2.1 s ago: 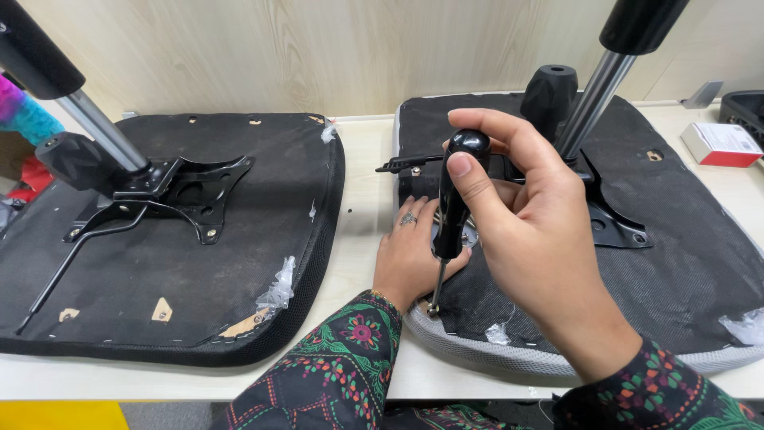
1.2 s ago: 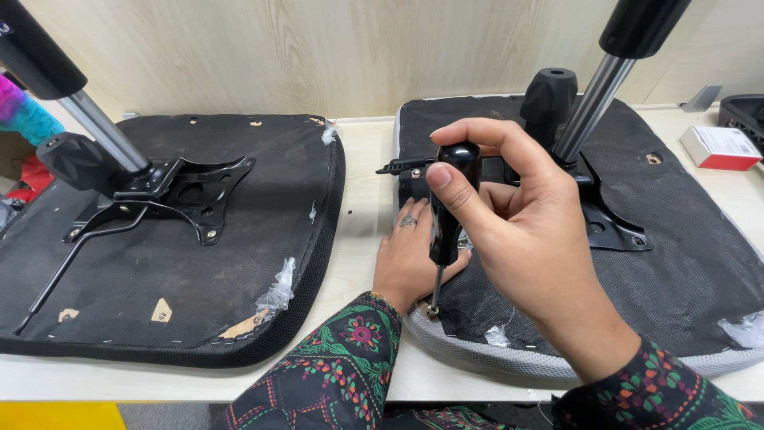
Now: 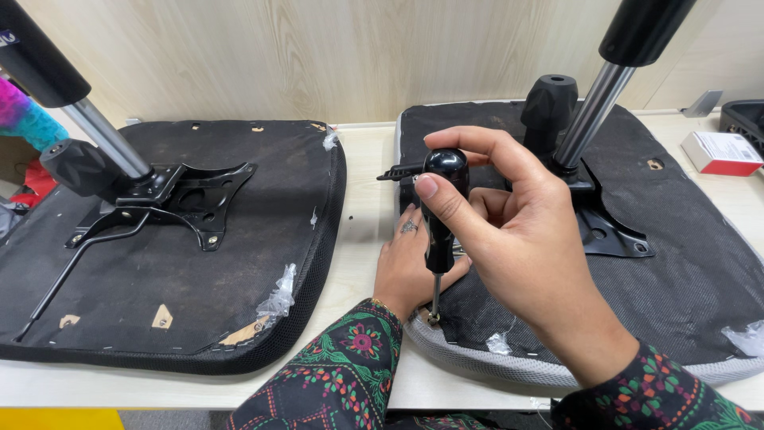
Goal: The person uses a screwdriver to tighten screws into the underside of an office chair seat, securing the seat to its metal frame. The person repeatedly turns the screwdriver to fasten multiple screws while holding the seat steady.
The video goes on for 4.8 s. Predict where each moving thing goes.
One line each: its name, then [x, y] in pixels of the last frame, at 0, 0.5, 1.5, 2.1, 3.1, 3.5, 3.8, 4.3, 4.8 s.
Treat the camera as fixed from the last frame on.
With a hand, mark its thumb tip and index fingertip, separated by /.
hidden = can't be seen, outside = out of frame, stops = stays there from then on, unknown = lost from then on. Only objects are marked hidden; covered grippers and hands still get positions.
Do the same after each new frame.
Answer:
black-handled screwdriver: [441, 228] [448, 225] [455, 225] [461, 229] [457, 234] [468, 238] [472, 227] [473, 232] [477, 226]
brass screw: [433, 317] [437, 312] [443, 314] [445, 316] [451, 317] [453, 316] [454, 311] [451, 320] [460, 306]
left hand: [470, 261]/[442, 205] [472, 258]/[435, 198] [477, 261]/[436, 199] [480, 257]/[401, 204] [491, 270]/[463, 187] [483, 261]/[461, 202] [423, 252]/[443, 224] [428, 206]/[413, 188] [458, 234]/[430, 192]
right hand: [424, 188]/[431, 145] [440, 178]/[443, 138] [432, 182]/[444, 143] [443, 173]/[452, 142] [423, 183]/[432, 164] [451, 190]/[453, 164] [468, 183]/[464, 141] [474, 186]/[478, 145] [473, 185]/[476, 141]

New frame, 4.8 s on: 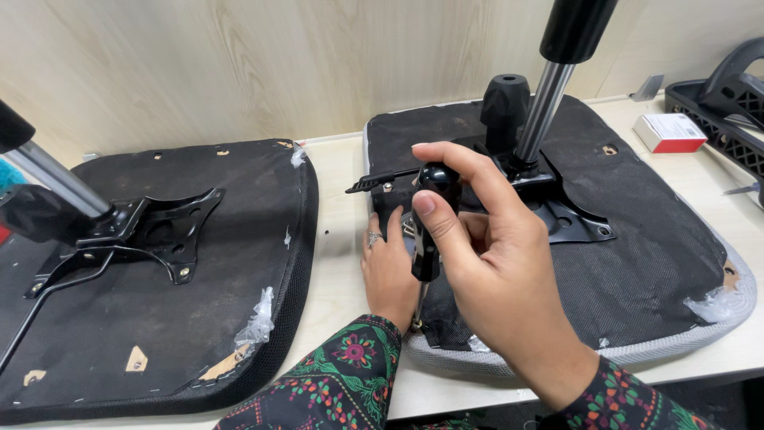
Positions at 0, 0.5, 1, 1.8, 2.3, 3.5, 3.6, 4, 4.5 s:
black-handled screwdriver: [429, 242] [424, 242] [413, 240] [401, 241] [402, 247] [421, 233] [422, 234] [422, 236] [411, 242]
brass screw: [418, 325] [412, 325] [408, 322] [403, 321] [406, 326] [416, 324] stops
left hand: [427, 243]/[397, 204] [428, 248]/[394, 213] [435, 263]/[394, 212] [437, 266]/[395, 210] [432, 258]/[394, 209] [417, 235]/[379, 212] [423, 237]/[385, 208] [439, 248]/[389, 211] [441, 257]/[386, 209]
right hand: [420, 203]/[420, 159] [415, 199]/[416, 156] [393, 202]/[395, 164] [368, 207]/[376, 168] [371, 207]/[377, 175] [414, 162]/[401, 158] [400, 172]/[401, 156] [402, 180]/[407, 152] [388, 205]/[386, 160]

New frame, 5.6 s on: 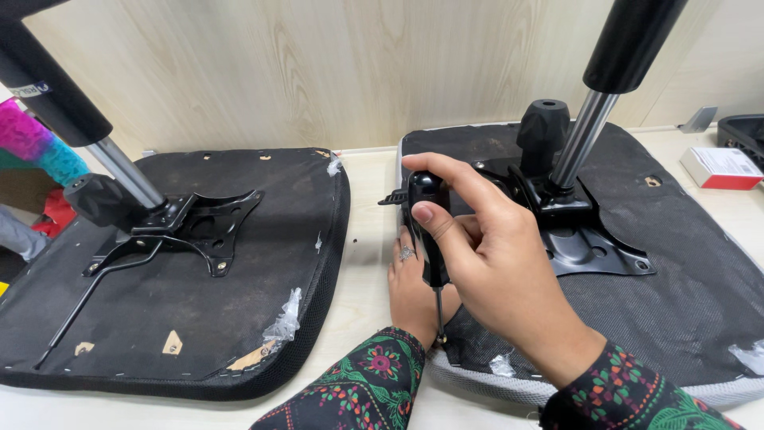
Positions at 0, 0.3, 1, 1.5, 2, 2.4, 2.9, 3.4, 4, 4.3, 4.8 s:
black-handled screwdriver: [433, 251] [425, 259] [428, 257] [435, 258] [439, 259] [443, 255] [446, 254] [546, 205] [566, 252] [567, 264] [519, 233]
brass screw: [442, 340] [440, 338] [441, 343] [439, 343] [436, 351] [441, 348] [441, 345] [429, 270] hidden hidden hidden
left hand: [461, 269]/[408, 225] [468, 272]/[417, 224] [465, 268]/[425, 223] [468, 277]/[422, 221] [427, 309]/[439, 301] [440, 361]/[438, 343] [447, 360]/[436, 342] [436, 285]/[437, 278] [432, 232]/[429, 232] [401, 241]/[407, 240] [378, 219]/[395, 221]
right hand: [414, 211]/[409, 163] [387, 232]/[396, 185] [399, 216]/[398, 179] [406, 221]/[413, 185] [413, 215]/[424, 175] [422, 210]/[441, 166] [423, 203]/[440, 163] [622, 150]/[638, 127] [642, 255]/[633, 259] [631, 257]/[617, 264] [608, 204]/[593, 216]

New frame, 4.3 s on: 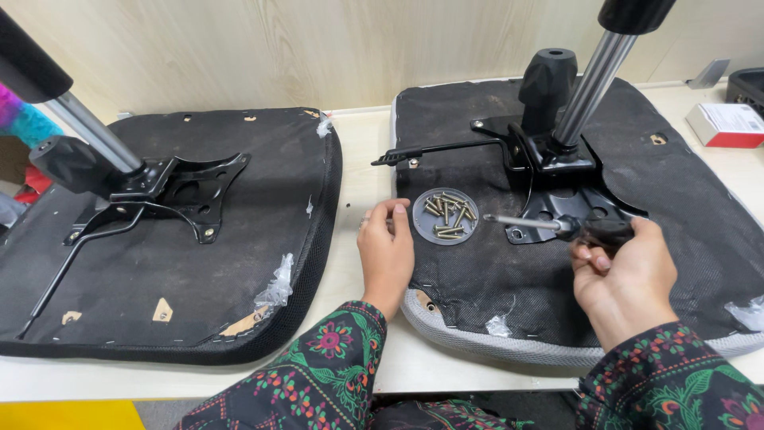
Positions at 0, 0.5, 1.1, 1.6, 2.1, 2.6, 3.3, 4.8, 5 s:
black-handled screwdriver: [571, 228] [525, 195] [497, 143] [428, 58] [386, 51] [387, 61] [388, 74] [405, 72] [404, 74]
left hand: [400, 205]/[406, 204] [376, 181]/[393, 185] [353, 151]/[384, 159] [391, 117]/[391, 112] [390, 115]/[389, 110] [395, 118]/[397, 113] [402, 126]/[405, 122] [378, 149]/[408, 135] [379, 147]/[408, 135]
right hand: [638, 219]/[623, 227] [623, 162]/[606, 176] [588, 105]/[584, 106] [450, 4]/[464, 8] [373, 38]/outside [371, 35]/[401, 2] [378, 36]/[390, 11] [404, 39]/[418, 15] [401, 44]/[415, 20]

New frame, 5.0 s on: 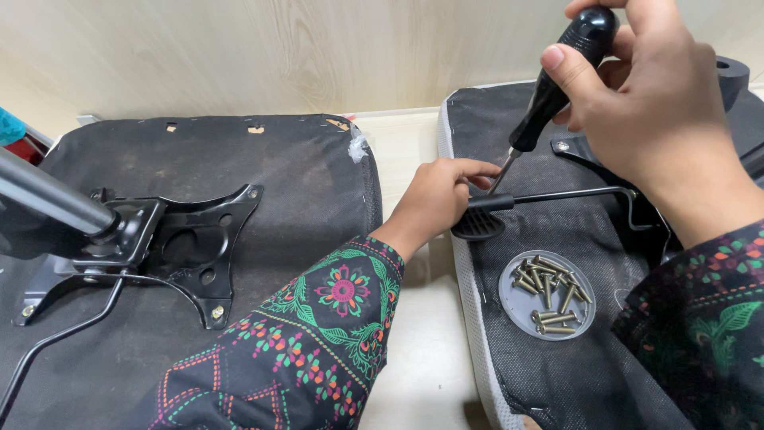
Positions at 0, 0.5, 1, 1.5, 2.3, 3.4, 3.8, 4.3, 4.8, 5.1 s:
black-handled screwdriver: [546, 104] [541, 102] [528, 108] [543, 106] [532, 110] [525, 119] [510, 127] [527, 121] [536, 119] [535, 119]
left hand: [455, 183]/[496, 166] [457, 182]/[495, 167] [458, 185]/[489, 176] [528, 188]/[508, 137] [509, 167]/[508, 174] [551, 198]/[484, 223] [552, 197]/[485, 219] [550, 197]/[485, 214] [552, 197]/[480, 207] [552, 196]/[489, 209]
right hand: [553, 56]/[583, 14] [544, 52]/[573, 19] [526, 51]/[546, 6] [535, 48]/[554, 9] [527, 54]/outside [519, 66]/[540, 20] [491, 96]/[501, 42] [524, 71]/[531, 27] [534, 61]/[541, 20] [526, 66]/[558, 25]

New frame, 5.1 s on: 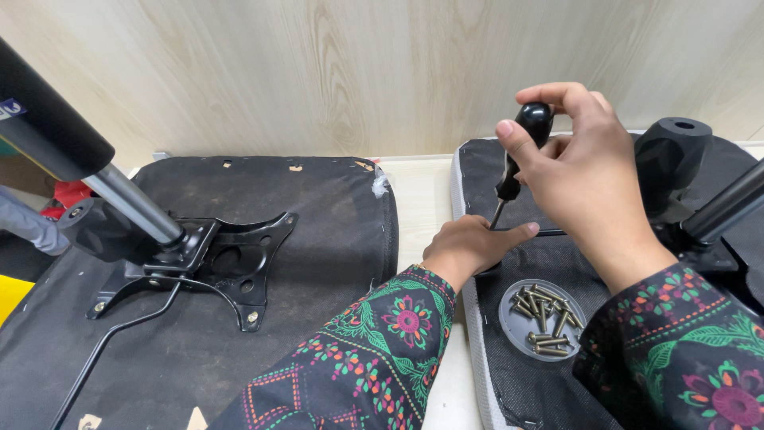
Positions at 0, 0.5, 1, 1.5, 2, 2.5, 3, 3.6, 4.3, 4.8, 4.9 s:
black-handled screwdriver: [513, 168] [513, 169] [509, 168] [513, 171] [515, 169] [523, 182] [519, 182] [527, 170] [509, 169] stops
left hand: [539, 232]/[488, 243] [539, 231]/[484, 235] [538, 230]/[481, 230] [537, 233]/[480, 233] [540, 233]/[481, 235] [533, 237]/[486, 253] [533, 240]/[487, 251] [537, 232]/[490, 241] [536, 232]/[481, 239] stops
right hand: [504, 130]/[528, 103] [511, 130]/[522, 105] [507, 129]/[512, 105] [509, 130]/[527, 96] [510, 130]/[529, 94] [516, 142]/[544, 120] [492, 160]/[541, 123] [528, 126]/[563, 105] [510, 139]/[521, 95] [523, 140]/[533, 94] [516, 143]/[522, 107]

